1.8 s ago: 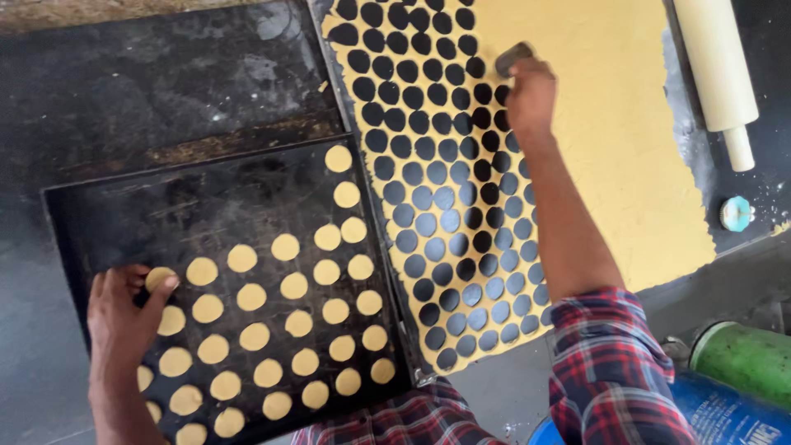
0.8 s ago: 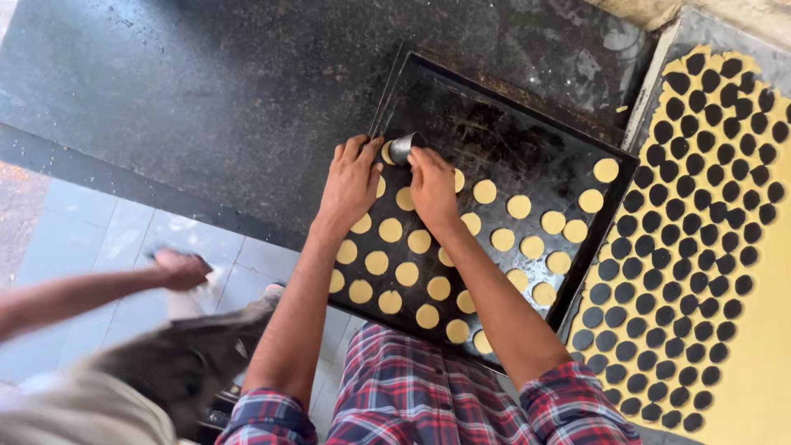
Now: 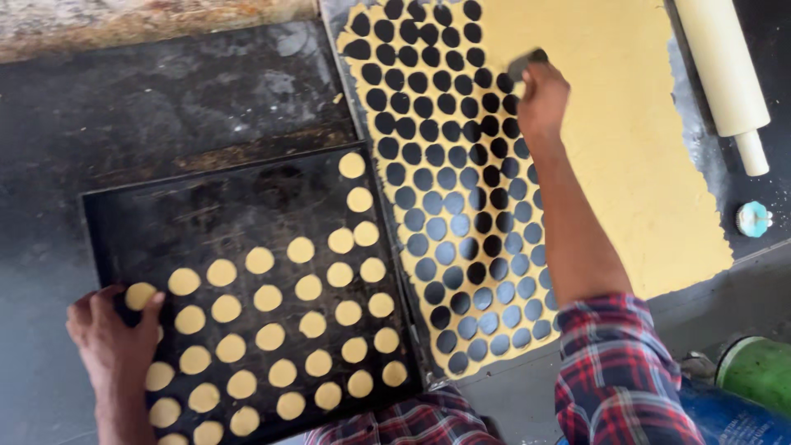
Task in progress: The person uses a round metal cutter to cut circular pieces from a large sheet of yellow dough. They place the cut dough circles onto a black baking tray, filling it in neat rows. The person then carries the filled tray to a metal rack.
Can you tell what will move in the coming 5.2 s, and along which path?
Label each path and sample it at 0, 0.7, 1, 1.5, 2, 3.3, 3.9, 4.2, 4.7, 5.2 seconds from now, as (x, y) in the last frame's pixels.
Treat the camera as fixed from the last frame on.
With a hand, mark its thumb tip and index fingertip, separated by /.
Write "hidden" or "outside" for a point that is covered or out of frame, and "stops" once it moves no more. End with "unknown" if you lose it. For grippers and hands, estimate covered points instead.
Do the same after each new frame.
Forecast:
round metal cutter: (528, 64) (443, 120) (332, 203) (519, 100) (490, 39) (523, 18) (470, 64) (297, 196) (438, 158) (524, 1)
yellow dough circle: hidden (429, 124) (315, 212) (315, 207) (318, 212) (337, 211) stops
yellow dough circle: hidden hidden hidden hidden hidden hidden (457, 64) (271, 207) (253, 228) (275, 221)
left hand: (158, 301)/(119, 299) (240, 258)/(221, 235) (322, 227)/(312, 194) (315, 227)/(307, 196) (317, 233)/(307, 202) (296, 227)/(279, 209) (275, 220)/(277, 210) (269, 236)/(260, 207) (273, 242)/(261, 209) (281, 238)/(258, 217)
right hand: (531, 76)/(526, 71) (462, 116)/(458, 118) (349, 207)/(343, 198) (522, 110)/(520, 111) (504, 42)/(498, 41) (527, 28)/(524, 29) (491, 62)/(479, 63) (319, 208)/(312, 203) (449, 171)/(440, 165) (530, 16)/(525, 9)

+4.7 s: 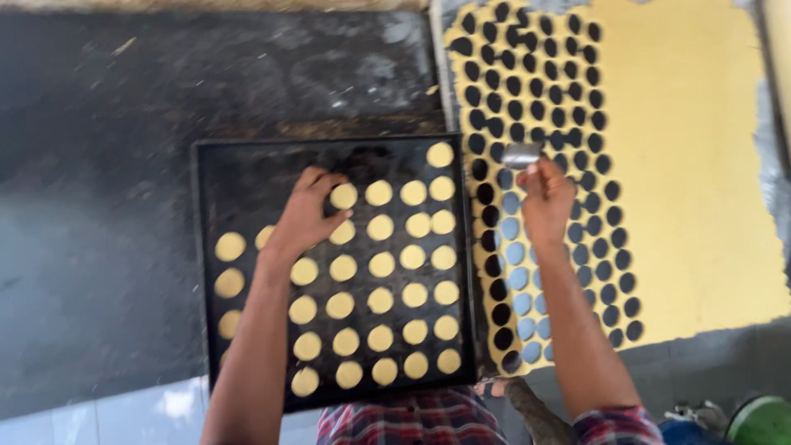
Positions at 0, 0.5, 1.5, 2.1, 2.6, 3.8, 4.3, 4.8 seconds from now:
round metal cutter: (522, 156) (627, 10) (340, 184) (471, 243) (687, 311) (343, 207) (545, 255) (680, 296)
yellow dough circle: (344, 195) (362, 193) hidden (389, 203) stops
yellow dough circle: hidden hidden hidden (322, 206) (345, 205) stops
yellow dough circle: hidden hidden hidden hidden hidden hidden (333, 210) (261, 199)
left hand: (347, 214)/(343, 181) (355, 212)/(336, 188) (328, 219)/(319, 184) (333, 212)/(317, 186) (361, 249)/(349, 233) (324, 231)/(319, 199) (338, 224)/(325, 205) (245, 196)/(237, 196)
right hand: (531, 170)/(522, 163) (630, 26)/(627, 18) (347, 191)/(345, 182) (482, 251)/(473, 240) (684, 325)/(687, 317) (358, 212)/(355, 205) (555, 270)/(550, 261) (679, 315)/(679, 300)

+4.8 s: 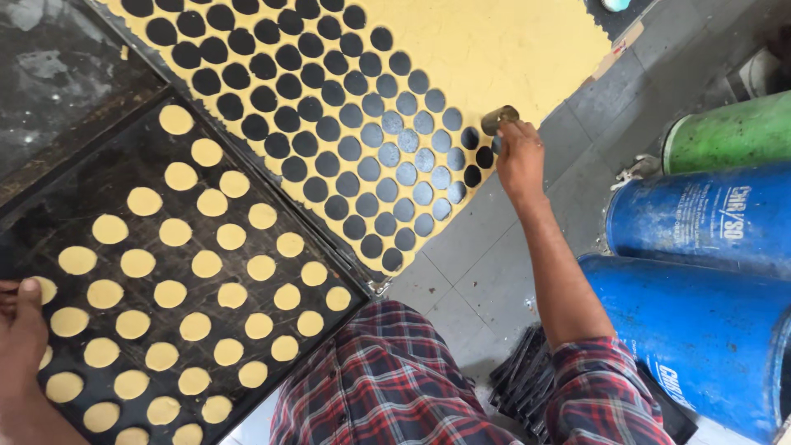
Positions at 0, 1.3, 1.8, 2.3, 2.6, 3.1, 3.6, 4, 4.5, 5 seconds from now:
round metal cutter: (499, 120) (110, 240) (481, 108) (484, 118) (323, 142) (205, 164) (468, 105) (462, 106) (98, 198) (378, 120)
yellow dough circle: (42, 290) outside stops
yellow dough circle: hidden hidden hidden (465, 122) (286, 159) (69, 190) (110, 180) (96, 179) stops
yellow dough circle: hidden hidden hidden hidden hidden hidden hidden (446, 108) (60, 224) (63, 197)
left hand: (30, 296)/(27, 300) (38, 327)/outside (23, 332)/outside unknown
right hand: (508, 138)/(500, 124) (130, 244)/(124, 238) (484, 122)/(481, 117) (494, 114)/(486, 113) (334, 134)/(328, 134) (223, 172)/(218, 165) (475, 128)/(469, 123) (473, 100)/(464, 107) (129, 202)/(113, 196) (383, 135)/(379, 131)

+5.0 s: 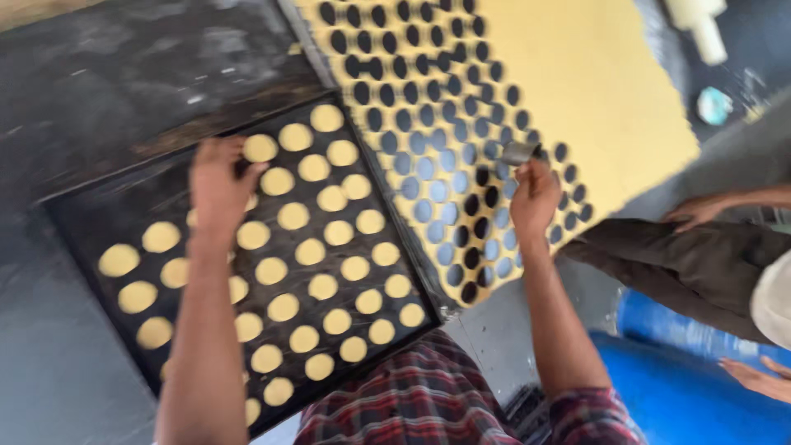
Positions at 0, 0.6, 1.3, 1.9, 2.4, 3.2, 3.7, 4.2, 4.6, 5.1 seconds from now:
round metal cutter: (522, 153) (547, 138) (282, 154) (576, 111) (532, 123) (486, 97) (554, 90) (459, 124) (573, 64) (544, 71)
yellow dough circle: hidden (533, 136) (206, 184) (242, 163) (231, 161) stops
left hand: (266, 168)/(246, 145) (239, 181)/(224, 158) (237, 191)/(212, 165) (216, 185)/(208, 161) (208, 206)/(198, 179) (198, 188)/(200, 170) (171, 191)/(172, 178) (183, 194)/(186, 174) (180, 189)/(181, 167) (171, 193)/(172, 172)
right hand: (522, 166)/(519, 162) (558, 138)/(550, 137) (300, 168)/(295, 161) (574, 127)/(572, 123) (548, 121)/(538, 120) (492, 113)/(487, 109) (560, 101)/(556, 98) (483, 117)/(476, 119) (573, 74)/(571, 70) (563, 61)/(556, 62)

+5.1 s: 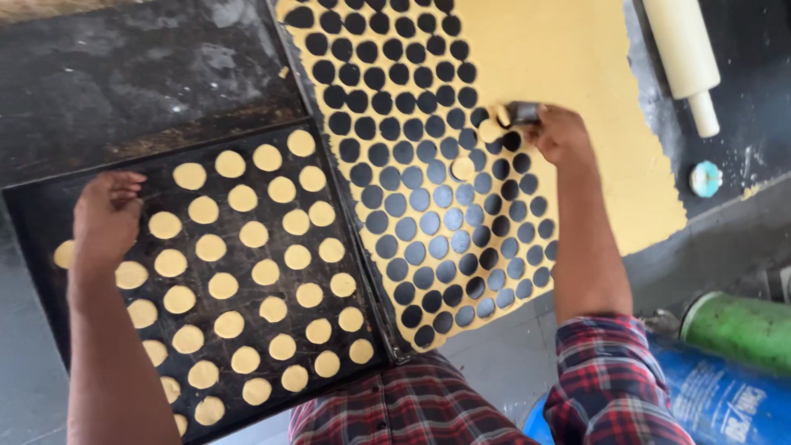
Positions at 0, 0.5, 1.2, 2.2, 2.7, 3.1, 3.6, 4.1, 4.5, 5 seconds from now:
round metal cutter: (523, 114) (519, 90) (519, 98) (359, 164) (566, 185) (558, 268) (568, 280) (579, 320) (539, 270) (533, 294)
yellow dough circle: (503, 115) (476, 115) (476, 115) (476, 115) (476, 115) (459, 129) (496, 133) (323, 158) (154, 182) (100, 208)
yellow dough circle: hidden hidden (505, 96) (127, 186) (149, 200) stops
left hand: (134, 203)/(138, 182) (130, 202)/(136, 181) (130, 205)/(133, 184) (161, 204)/(129, 177) (287, 159)/(275, 125) (465, 137)/(467, 114) (459, 139)/(464, 113) (457, 134)/(469, 121) (168, 187)/(156, 171) (124, 193)/(108, 185)
right hand: (542, 106)/(534, 106) (524, 99)/(521, 95) (534, 93)/(522, 93) (372, 173)/(369, 167) (577, 194)/(570, 187) (567, 280)/(564, 268) (578, 292)/(573, 283) (589, 325)/(586, 316) (555, 277)/(546, 268) (545, 305)/(540, 296)

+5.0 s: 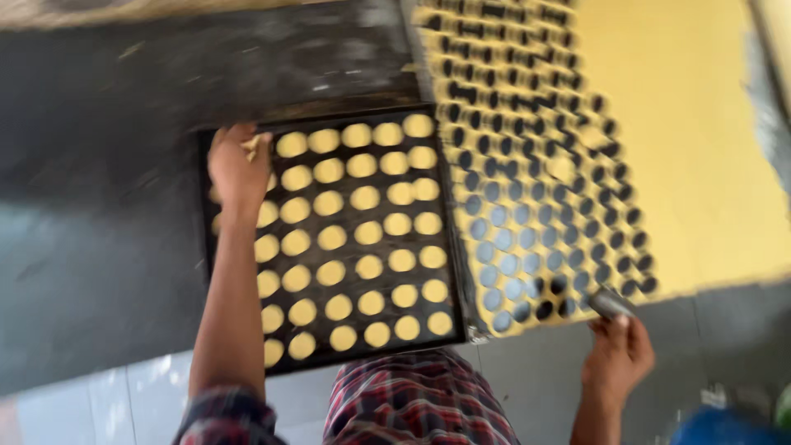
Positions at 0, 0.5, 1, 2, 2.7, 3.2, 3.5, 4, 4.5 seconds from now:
round metal cutter: (611, 305) (621, 311) (632, 311) (538, 284) (473, 294) (525, 202) (475, 186) (407, 165) (365, 172)
black baking tray: (336, 237) (336, 237) (336, 237) (344, 226) (339, 257) (384, 250) (380, 230) (324, 267) (284, 270)
yellow dough circle: (561, 167) (565, 169) (522, 175) (236, 276) stops
left hand: (271, 140)/(261, 131) (552, 176)/(571, 155) (508, 173)/(512, 151) (225, 221)/(208, 213) (234, 347)/(235, 357) (327, 364)/(326, 367) (365, 356)/(370, 363) (362, 388)/(371, 396) (321, 389)/(329, 396)
right hand: (623, 319)/(618, 309) (633, 328)/(631, 317) (646, 325)/(641, 317) (549, 297)/(546, 290) (488, 296)/(480, 290) (521, 191)/(513, 191) (473, 162)/(466, 163) (399, 171)/(392, 173) (371, 159)/(362, 162)

